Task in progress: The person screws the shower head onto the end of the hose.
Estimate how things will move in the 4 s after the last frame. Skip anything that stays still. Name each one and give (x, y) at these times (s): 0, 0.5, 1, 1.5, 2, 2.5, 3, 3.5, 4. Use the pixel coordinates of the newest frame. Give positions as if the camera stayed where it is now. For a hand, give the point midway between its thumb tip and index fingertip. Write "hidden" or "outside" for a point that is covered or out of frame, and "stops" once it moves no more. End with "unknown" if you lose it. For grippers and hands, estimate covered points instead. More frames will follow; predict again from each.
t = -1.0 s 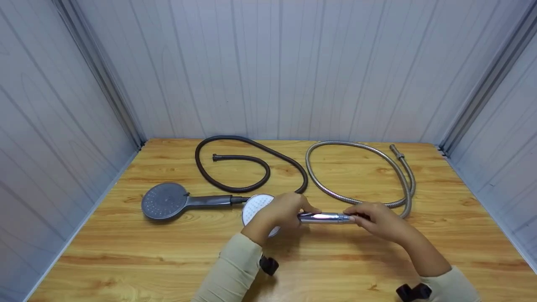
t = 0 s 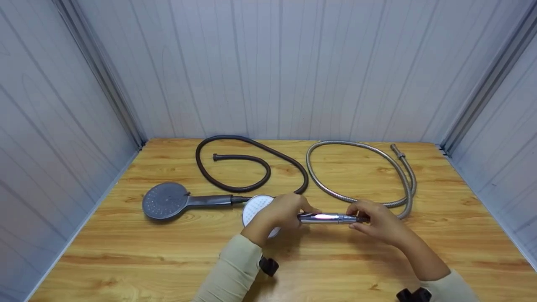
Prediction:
chrome shower head with white face: (302, 218) (303, 219) (304, 220) (309, 219) (320, 219) (328, 221) (333, 218) (336, 216) (340, 213)
left hand: (311, 218) (310, 218) (310, 217) (314, 218) (324, 220) (332, 221) (336, 218) (338, 216) (339, 212)
right hand: (346, 220) (346, 221) (347, 221) (353, 219) (364, 220) (372, 222) (376, 222) stops

